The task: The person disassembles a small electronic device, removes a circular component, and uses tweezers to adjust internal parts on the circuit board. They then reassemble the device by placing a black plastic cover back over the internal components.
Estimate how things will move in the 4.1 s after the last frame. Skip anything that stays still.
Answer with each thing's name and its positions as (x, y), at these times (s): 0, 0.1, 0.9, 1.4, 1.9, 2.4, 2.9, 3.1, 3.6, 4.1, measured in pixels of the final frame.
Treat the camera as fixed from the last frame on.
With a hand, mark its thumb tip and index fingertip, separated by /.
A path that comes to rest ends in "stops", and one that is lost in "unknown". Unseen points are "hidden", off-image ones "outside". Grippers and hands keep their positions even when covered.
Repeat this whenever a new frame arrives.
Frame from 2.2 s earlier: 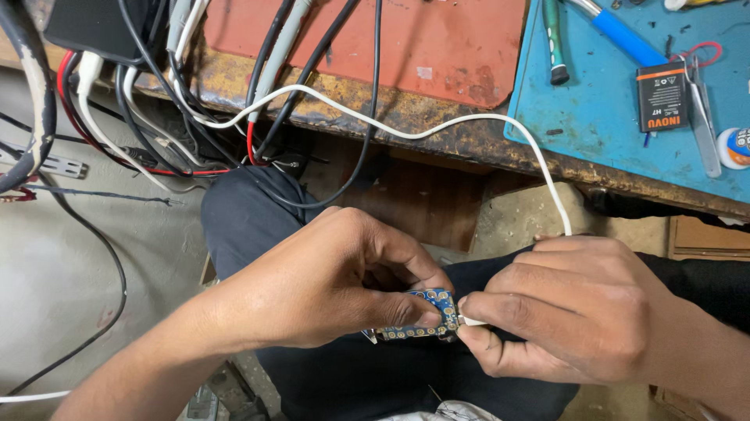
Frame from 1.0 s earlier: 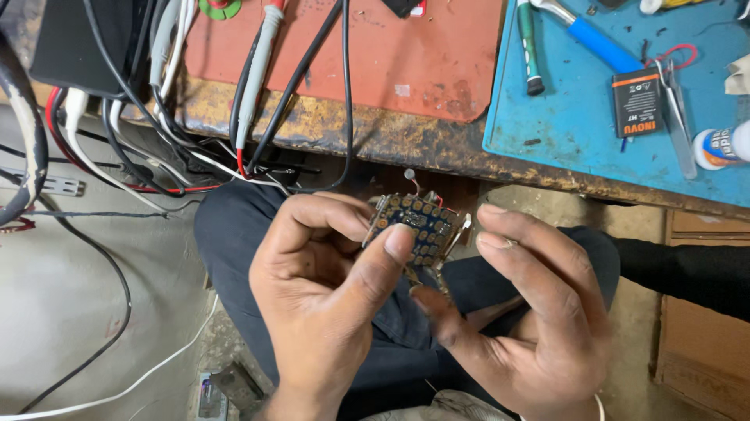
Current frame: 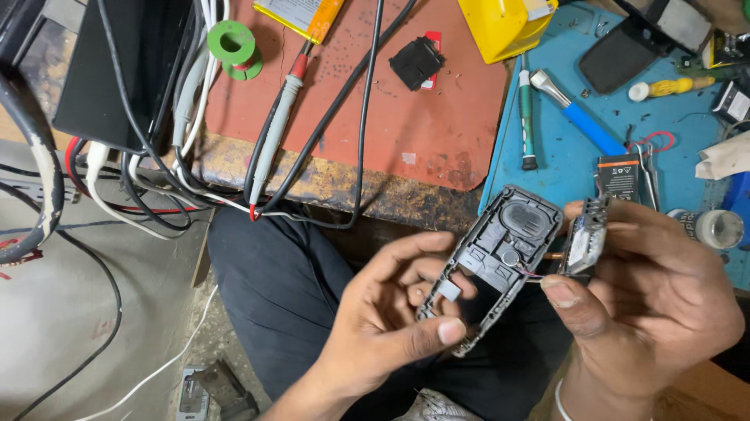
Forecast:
blue keypad circuit board with screen: (585, 240) (555, 240) (432, 284) (429, 287) (431, 285) (441, 305) (443, 307) (440, 302) (433, 275) (433, 289)
black plastic phone housing: (490, 269) (476, 255) (412, 265) (412, 266) (456, 281) (457, 299) (458, 303) (455, 298) (435, 262) (424, 264)
left hand: (453, 331)/(445, 236) (439, 333)/(417, 227) (418, 322)/(433, 245) (416, 323)/(430, 242) (409, 296)/(420, 242) (415, 314)/(429, 270) (424, 316)/(432, 282) (426, 313)/(424, 288) (412, 302)/(413, 272) (379, 281)/(386, 232)
right hand: (558, 278)/(616, 221) (535, 274)/(593, 226) (436, 320)/(446, 268) (428, 321)/(434, 277) (467, 300)/(479, 247) (467, 291)/(465, 255) (465, 284)/(472, 257) (457, 273)/(475, 228) (431, 301)/(458, 256) (428, 307)/(453, 262)

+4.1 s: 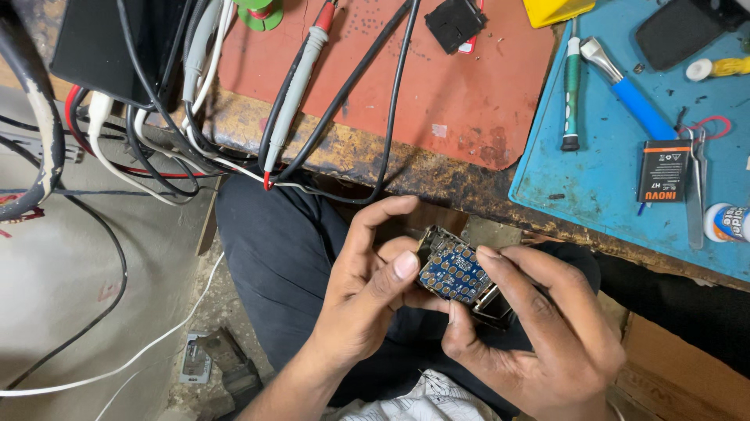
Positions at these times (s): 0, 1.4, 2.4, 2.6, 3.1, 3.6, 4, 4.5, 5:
blue keypad circuit board with screen: (463, 276) (451, 285) (453, 292) (455, 286) (441, 271) (437, 270) (436, 268) (429, 263) (424, 274)
black plastic phone housing: (455, 248) (443, 254) (444, 262) (442, 257) (456, 251) (449, 247) (446, 245) (448, 237) (425, 250)
left hand: (403, 263)/(412, 209) (402, 250)/(445, 238) (413, 261)/(440, 244) (406, 253)/(433, 236) (366, 234)/(397, 222) (366, 239)/(393, 223) (363, 236)/(390, 221) (350, 237)/(376, 218) (376, 248)/(405, 230)
right hand: (456, 295)/(490, 248) (452, 300)/(467, 260) (452, 308)/(467, 265) (453, 299)/(470, 260) (482, 305)/(540, 236) (483, 293)/(510, 243) (486, 292)/(508, 248) (484, 306)/(536, 244) (429, 303)/(436, 263)

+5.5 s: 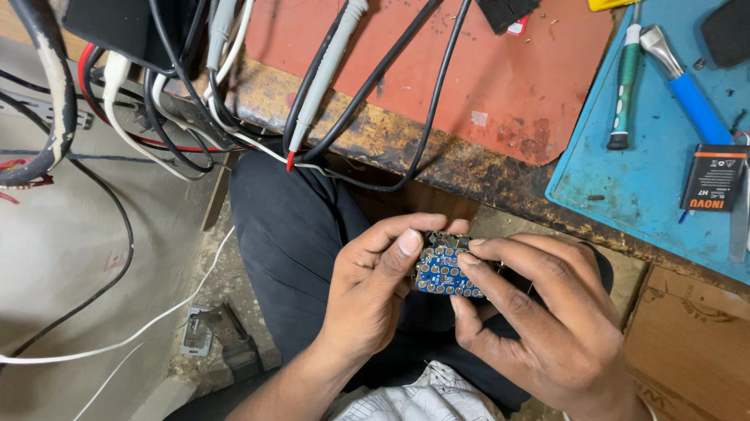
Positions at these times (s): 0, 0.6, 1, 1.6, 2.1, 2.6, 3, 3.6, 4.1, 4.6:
blue keypad circuit board with screen: (451, 272) (455, 269) (472, 264) (472, 267) (432, 224) (464, 183) (495, 208) (489, 205) (482, 210) (491, 199)
black plastic phone housing: (448, 242) (451, 241) (469, 238) (484, 245) (443, 202) (478, 163) (511, 187) (504, 183) (499, 196) (502, 180)
left hand: (406, 236)/(438, 221) (407, 242)/(434, 216) (442, 289)/(441, 213) (467, 318)/(465, 235) (455, 266)/(445, 217) (489, 234)/(473, 167) (528, 248)/(505, 182) (521, 244)/(498, 180) (519, 251)/(492, 183) (514, 248)/(502, 178)
right hand: (461, 294)/(468, 259) (459, 287)/(471, 252) (457, 291)/(506, 247) (509, 280)/(552, 221) (537, 283)/(592, 232) (693, 327)/outside outside outside outside outside

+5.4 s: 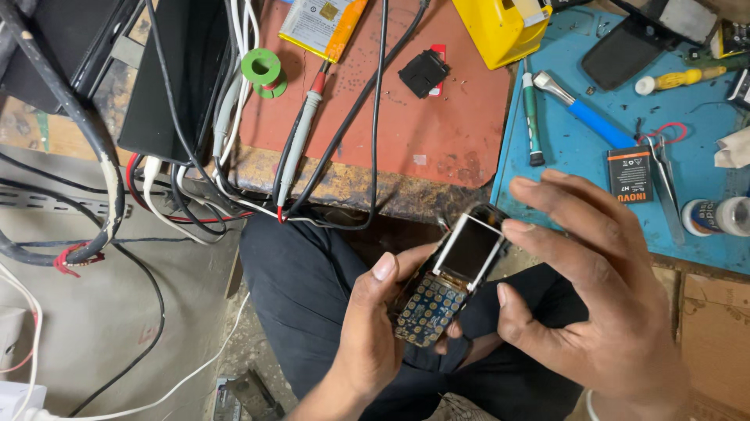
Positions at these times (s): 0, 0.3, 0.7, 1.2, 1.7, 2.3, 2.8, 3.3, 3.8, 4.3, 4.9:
blue keypad circuit board with screen: (446, 284) (455, 317) (448, 319) (446, 290) (435, 319) (439, 355) (427, 363) (426, 351) (424, 342) stops
black plastic phone housing: (454, 272) (466, 304) (461, 307) (453, 275) (454, 270) (480, 319) (469, 329) (457, 317) (451, 303) (455, 300) (459, 300)
small round speaker: (443, 221) (478, 254) (487, 252) (402, 243) (407, 241) (428, 273) (467, 261) (485, 270) stops
left hand: (384, 257)/(452, 243) (410, 277)/(468, 281) (417, 286)/(465, 283) (407, 272)/(454, 243) (402, 271)/(452, 244) (419, 294)/(482, 297) (409, 299)/(475, 303) (409, 293)/(474, 288) (400, 286)/(462, 271) (404, 287)/(460, 270) (409, 285)/(464, 270)
right hand: (498, 281)/(525, 219) (546, 226)/(491, 226) (519, 256)/(499, 233) (473, 296)/(513, 237) (496, 393)/(518, 337) (505, 212)/(456, 225) (491, 261)/(467, 240) (515, 287)/(501, 245) (508, 296)/(503, 254) (510, 273)/(502, 229) (521, 286)/(500, 249)

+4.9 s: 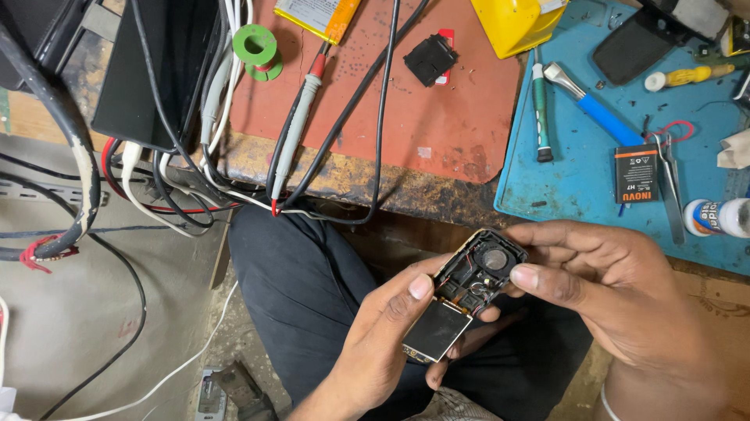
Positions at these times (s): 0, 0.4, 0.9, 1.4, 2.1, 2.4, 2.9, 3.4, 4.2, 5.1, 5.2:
blue keypad circuit board with screen: (436, 331) (440, 328) (436, 297) (450, 297) (455, 305) (462, 313) (464, 323) (466, 309) (463, 318) (473, 304) (470, 311)
black plastic phone housing: (466, 290) (467, 287) (479, 278) (493, 282) (457, 283) (460, 286) (461, 288) (465, 276) (457, 282) (465, 281) (480, 289)
small round speaker: (495, 258) (495, 254) (533, 253) (546, 270) hidden hidden hidden hidden hidden hidden hidden
left hand: (419, 274)/(472, 259) (423, 275)/(474, 253) (395, 277)/(427, 254) (430, 318)/(432, 256) (439, 328)/(446, 262) (434, 324)/(454, 268) (419, 300)/(451, 267) (412, 288)/(443, 256) (410, 289)/(447, 264) (430, 321)/(441, 258) (431, 316)/(445, 256)
right hand: (531, 275)/(507, 237) (516, 268)/(507, 236) (542, 250)/(529, 222) (523, 279)/(539, 242) (461, 335)/(465, 283) (473, 334)/(475, 284) (470, 339)/(477, 291) (500, 339)/(513, 288) (480, 337)/(474, 291) (476, 345)/(486, 284) (493, 317)/(497, 269)

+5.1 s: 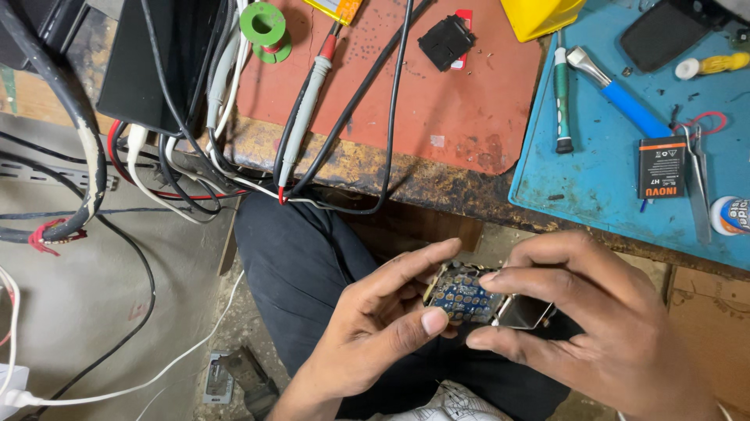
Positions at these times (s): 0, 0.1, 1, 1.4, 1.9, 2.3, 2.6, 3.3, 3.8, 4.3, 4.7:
blue keypad circuit board with screen: (482, 299) (478, 307) (480, 289) (478, 290) (466, 289) (462, 294) (479, 310) (476, 315) (476, 320) (482, 323) (462, 297)
black plastic phone housing: (475, 275) (490, 284) (478, 267) (474, 266) (464, 265) (463, 266) (479, 295) (480, 320) (479, 327) (483, 327) (468, 302)
left hand: (437, 316)/(450, 250) (437, 311)/(454, 248) (423, 288)/(435, 244) (409, 286)/(435, 245) (408, 278)/(436, 247) (411, 284)/(437, 250) (421, 289)/(451, 257) (463, 326)/(468, 264) (458, 318)/(468, 264) (465, 328)/(473, 265) (422, 278)/(454, 267)
right hand: (483, 341)/(496, 279) (502, 314)/(508, 264) (464, 317)/(505, 257) (475, 314)/(502, 264) (464, 310)/(482, 263) (473, 311)/(479, 266) (491, 278)/(492, 252) (497, 280)/(482, 266) (506, 286)/(485, 265) (499, 285)/(490, 269) (498, 258)/(488, 250)

